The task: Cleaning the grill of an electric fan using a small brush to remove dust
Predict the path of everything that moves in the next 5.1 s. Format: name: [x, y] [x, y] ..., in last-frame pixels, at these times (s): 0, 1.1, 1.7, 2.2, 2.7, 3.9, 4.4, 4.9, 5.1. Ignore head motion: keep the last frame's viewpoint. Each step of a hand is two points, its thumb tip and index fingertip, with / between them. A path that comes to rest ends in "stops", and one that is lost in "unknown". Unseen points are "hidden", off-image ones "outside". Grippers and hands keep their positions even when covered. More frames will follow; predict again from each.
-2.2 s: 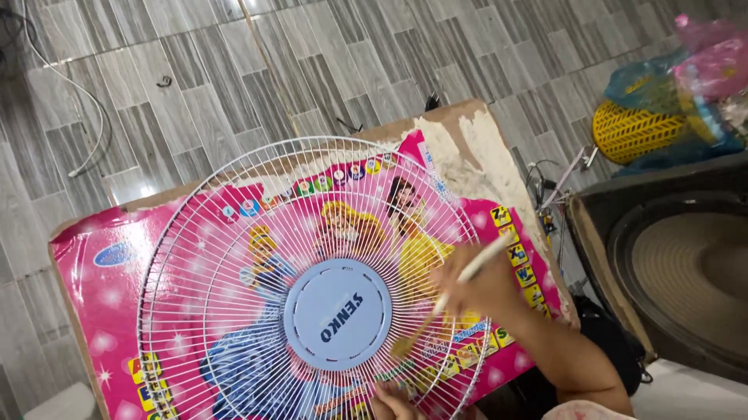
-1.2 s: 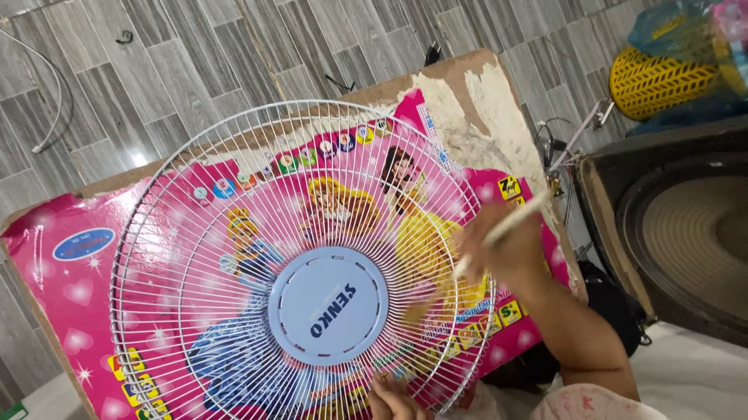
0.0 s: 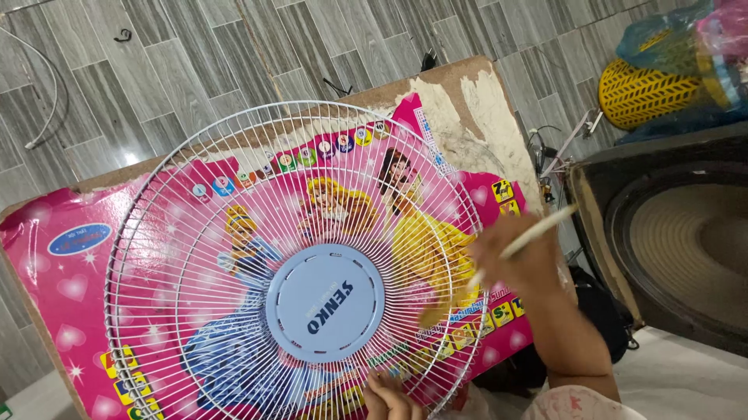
small white-handled brush: [499, 260] [508, 233] [494, 236] [494, 223] [502, 208] [508, 223] [512, 223] [492, 253] [499, 232]
left hand: [385, 381]/[381, 377] [378, 380]/[382, 381] [378, 373]/[384, 377] [387, 369]/[381, 367] [395, 369]/[388, 373] [395, 358]/[391, 371] [398, 356]/[399, 368] [400, 351]/[398, 351] [404, 348]/[398, 355]
right hand: [474, 255]/[491, 267] [493, 234]/[508, 228] [472, 237]/[487, 234] [479, 211]/[493, 221] [498, 188]/[513, 205] [509, 203]/[519, 215] [497, 200]/[504, 220] [480, 227]/[493, 249] [512, 205]/[478, 206]

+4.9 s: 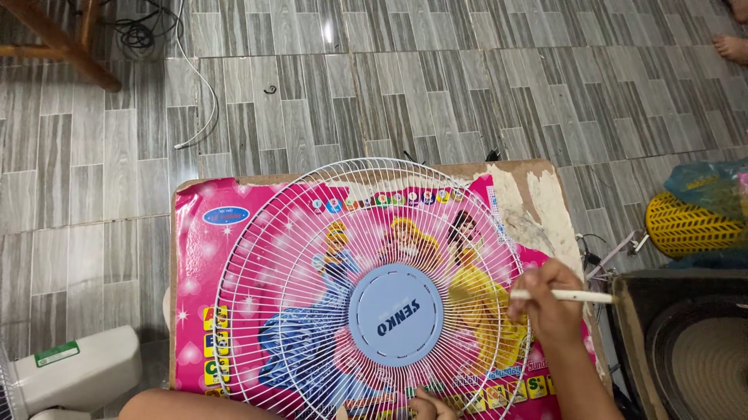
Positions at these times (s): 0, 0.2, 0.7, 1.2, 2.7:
small white-handled brush: [535, 295] [542, 281] [513, 246] [521, 247] [529, 220]
left hand: [420, 395]/[418, 395] [425, 394]/[418, 399] [456, 384]/[464, 367] [447, 376]/[457, 363] [443, 386]/[458, 365]
right hand: [527, 272]/[536, 292] [556, 260]/[525, 257] [476, 241]/[500, 246] [483, 247]/[511, 254] [506, 206]/[521, 220]

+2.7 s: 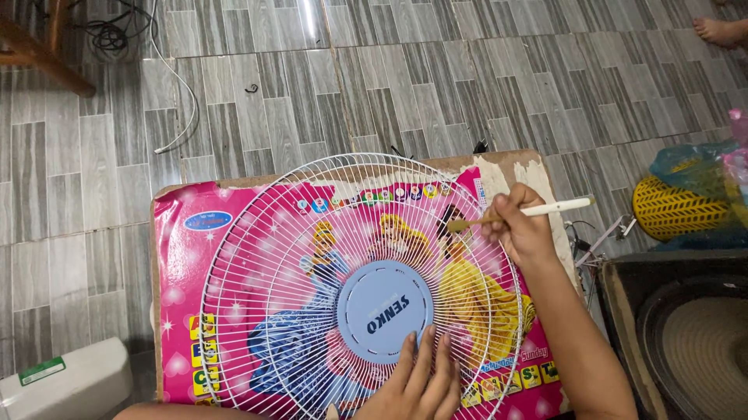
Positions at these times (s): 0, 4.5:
small white-handled brush: [520, 212] [458, 265]
left hand: [439, 385]/[453, 363] [525, 412]/outside
right hand: [497, 199]/[511, 213] [449, 263]/[431, 271]

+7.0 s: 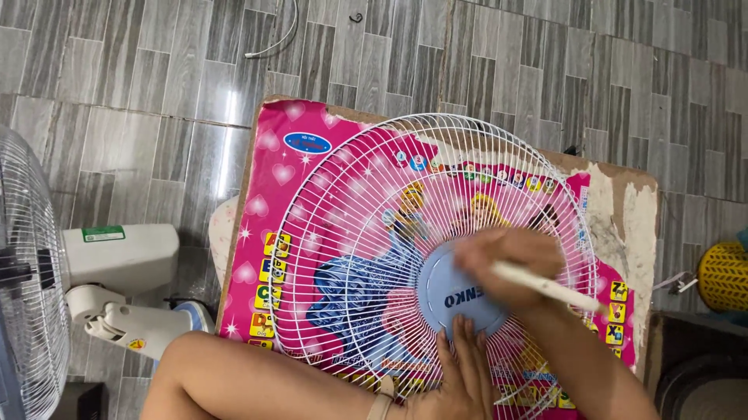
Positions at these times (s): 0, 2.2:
small white-handled brush: [514, 274] [462, 274]
right hand: [459, 252]/[471, 269] [427, 282]/[445, 291]

